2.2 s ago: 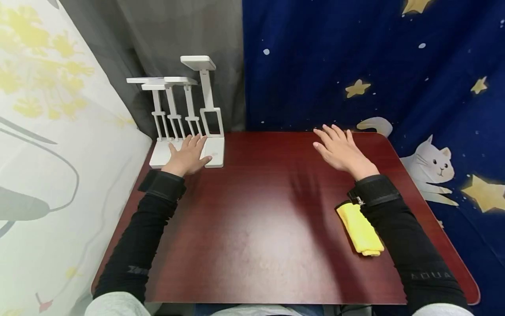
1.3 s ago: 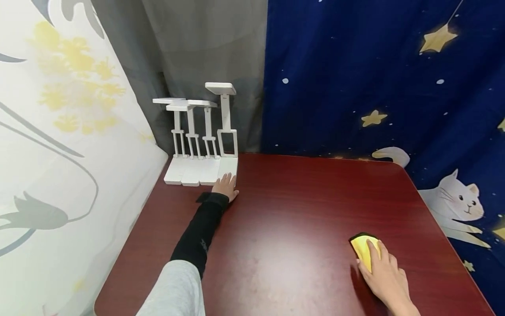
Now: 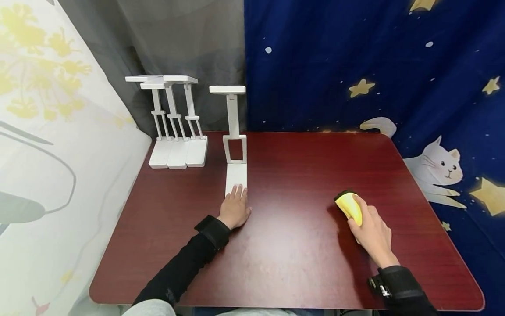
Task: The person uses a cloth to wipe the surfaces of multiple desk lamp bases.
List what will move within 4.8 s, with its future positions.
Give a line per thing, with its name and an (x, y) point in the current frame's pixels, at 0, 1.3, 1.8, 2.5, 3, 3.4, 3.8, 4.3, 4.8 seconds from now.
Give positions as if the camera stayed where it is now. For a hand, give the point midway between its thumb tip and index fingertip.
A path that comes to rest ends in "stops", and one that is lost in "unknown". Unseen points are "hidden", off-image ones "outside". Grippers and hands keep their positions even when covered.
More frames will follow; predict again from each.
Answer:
yellow cloth: (353, 210) (261, 197) (262, 206) (264, 220) (265, 208) (253, 200) (253, 212) (260, 225) (258, 194)
tall white desk lamp: (234, 140) (253, 170) stops
left hand: (252, 199) (270, 239) (271, 241) (270, 248) stops
right hand: (357, 208) (264, 201) (265, 210) (267, 223) (262, 207) (254, 203) (255, 215) (255, 226) (262, 197)

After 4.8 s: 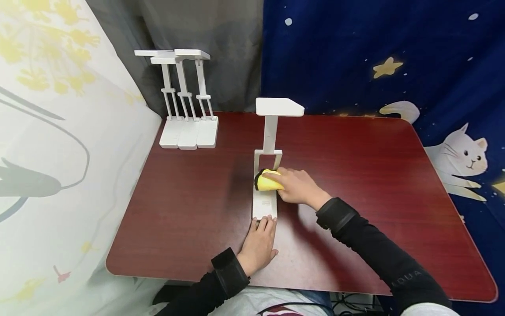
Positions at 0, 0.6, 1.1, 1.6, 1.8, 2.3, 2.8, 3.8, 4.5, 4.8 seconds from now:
yellow cloth: (274, 181) (276, 203) (289, 216) (304, 188) (294, 182) (288, 194) (293, 222) (277, 196) (261, 233) (260, 226)
left hand: (281, 236) (280, 235) (278, 237) (279, 234) (278, 234) (278, 233) (277, 233) (263, 196) stops
right hand: (276, 183) (279, 204) (283, 214) (301, 181) (298, 179) (291, 195) (296, 223) (280, 199) (262, 235) (261, 230)

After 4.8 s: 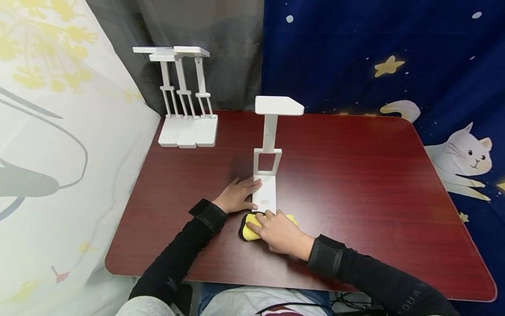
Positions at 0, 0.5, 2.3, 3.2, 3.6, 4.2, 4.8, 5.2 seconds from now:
yellow cloth: (260, 226) (284, 229) (299, 223) (275, 207) (271, 200) (268, 187) (273, 218) (284, 242)
tall white desk lamp: (267, 154) hidden hidden (267, 154) (267, 155) (267, 155) (267, 155) (286, 145)
right hand: (261, 230) (286, 232) (292, 212) (279, 210) (274, 201) (272, 188) (276, 220) (279, 238)

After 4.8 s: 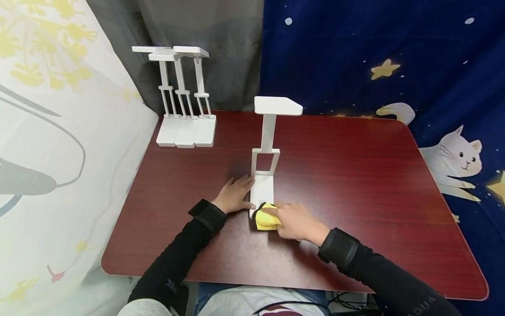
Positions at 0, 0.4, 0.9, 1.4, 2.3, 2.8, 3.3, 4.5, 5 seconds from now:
yellow cloth: (271, 218) (282, 242) (305, 241) (335, 246) (346, 253) (339, 253) (331, 253) (324, 247) (299, 198)
tall white desk lamp: (266, 154) (283, 145) (303, 134) (335, 119) (344, 112) stops
small white desk lamp: (202, 96) (202, 96) (202, 96) (202, 96) (202, 96) (204, 99) (211, 111) (278, 164) (284, 168)
right hand: (275, 220) (278, 238) (300, 238) (329, 241) (341, 249) (333, 248) (325, 247) (319, 242) (302, 199)

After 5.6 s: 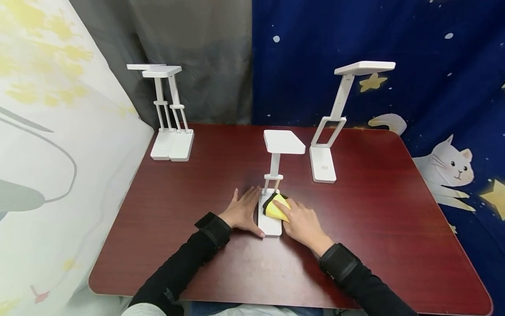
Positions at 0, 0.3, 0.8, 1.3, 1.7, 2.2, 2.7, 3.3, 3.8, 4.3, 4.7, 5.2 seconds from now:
yellow cloth: (280, 209) (281, 218) (289, 256) (274, 204) (274, 212) (280, 234) (299, 187) (295, 209) (296, 237) (264, 252) (278, 246) (311, 212)
right hand: (284, 212) (284, 222) (285, 250) (275, 205) (276, 216) (284, 239) (302, 190) (296, 211) (300, 240) (266, 255) (281, 246) (315, 213)

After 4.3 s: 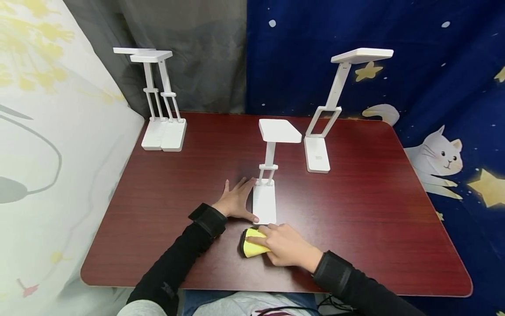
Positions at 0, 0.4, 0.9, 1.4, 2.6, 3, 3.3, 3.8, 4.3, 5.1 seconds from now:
yellow cloth: (260, 243) (274, 236) (306, 202) (288, 185) (276, 194) (272, 208) (275, 222) (266, 194) (281, 202) (281, 202)
right hand: (262, 245) (276, 237) (310, 204) (286, 185) (279, 197) (274, 211) (278, 224) (268, 196) (286, 200) (288, 203)

